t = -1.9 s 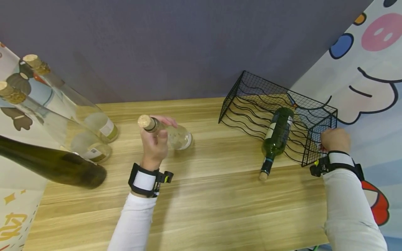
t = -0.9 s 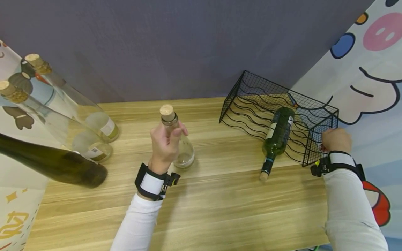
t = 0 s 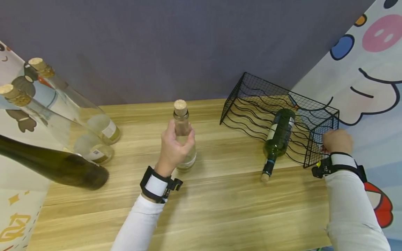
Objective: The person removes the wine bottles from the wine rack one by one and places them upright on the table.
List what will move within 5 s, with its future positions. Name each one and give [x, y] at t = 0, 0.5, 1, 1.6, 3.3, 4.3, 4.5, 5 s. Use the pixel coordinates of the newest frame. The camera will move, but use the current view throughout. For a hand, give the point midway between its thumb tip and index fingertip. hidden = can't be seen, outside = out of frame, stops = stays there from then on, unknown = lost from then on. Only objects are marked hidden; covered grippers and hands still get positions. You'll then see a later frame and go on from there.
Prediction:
clear glass wine bottle with cork: [184, 139] [181, 136] [175, 129] [171, 123] [140, 112] [106, 119] [104, 119] [100, 120]
left hand: [191, 127] [189, 124] [182, 115] [176, 109] [142, 91] [99, 92] [96, 92] [90, 94]

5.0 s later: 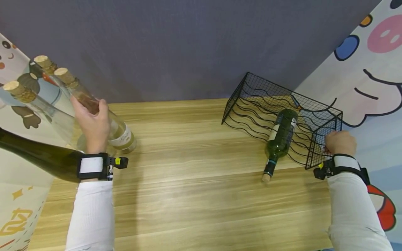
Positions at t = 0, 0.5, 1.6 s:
left hand: [93, 92] [91, 94] [73, 84]

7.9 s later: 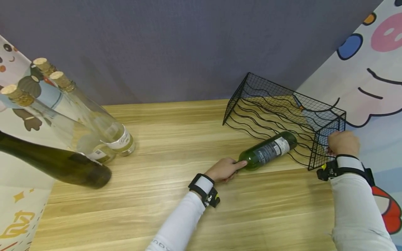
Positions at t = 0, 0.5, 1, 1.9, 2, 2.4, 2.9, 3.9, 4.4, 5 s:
green labeled wine bottle with cork: [262, 153] [254, 154] [246, 153] [240, 153] [240, 152] [243, 144] [242, 131] [219, 108] [206, 106] [188, 110]
left hand: [243, 172] [233, 169] [223, 166] [213, 164] [213, 163] [215, 158] [214, 149] [199, 135] [187, 134] [174, 134]

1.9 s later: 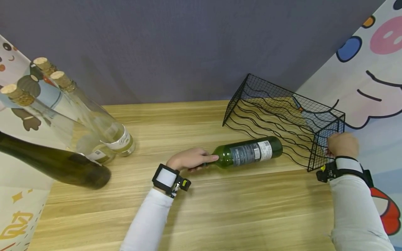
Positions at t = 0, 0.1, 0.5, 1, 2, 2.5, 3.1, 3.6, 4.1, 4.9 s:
green labeled wine bottle with cork: [240, 154] [240, 153] [244, 145] [243, 132] [220, 109] [207, 107] [188, 111] [179, 115] [177, 120] [175, 122]
left hand: [214, 165] [213, 164] [216, 159] [214, 150] [199, 136] [188, 134] [175, 135] [170, 137] [169, 140] [167, 142]

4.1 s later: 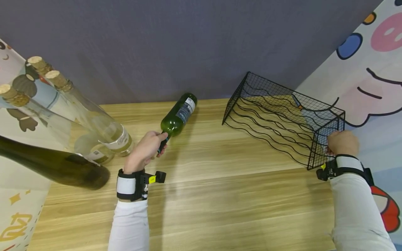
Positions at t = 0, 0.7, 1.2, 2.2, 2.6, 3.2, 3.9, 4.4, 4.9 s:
green labeled wine bottle with cork: [176, 119] [174, 121] [174, 121] [169, 112] [171, 114] [175, 121] [172, 120] [171, 123] [174, 126]
left hand: [168, 139] [166, 142] [162, 136] [150, 119] [149, 114] [149, 116] [184, 130] [188, 137] [189, 137]

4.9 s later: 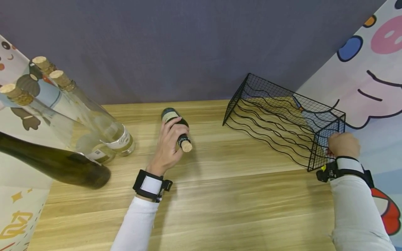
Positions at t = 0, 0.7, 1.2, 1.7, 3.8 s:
green labeled wine bottle with cork: [175, 125] [186, 135] [191, 144] [195, 145] [173, 147]
left hand: [190, 137] [190, 135] [198, 136] [207, 132] [180, 133]

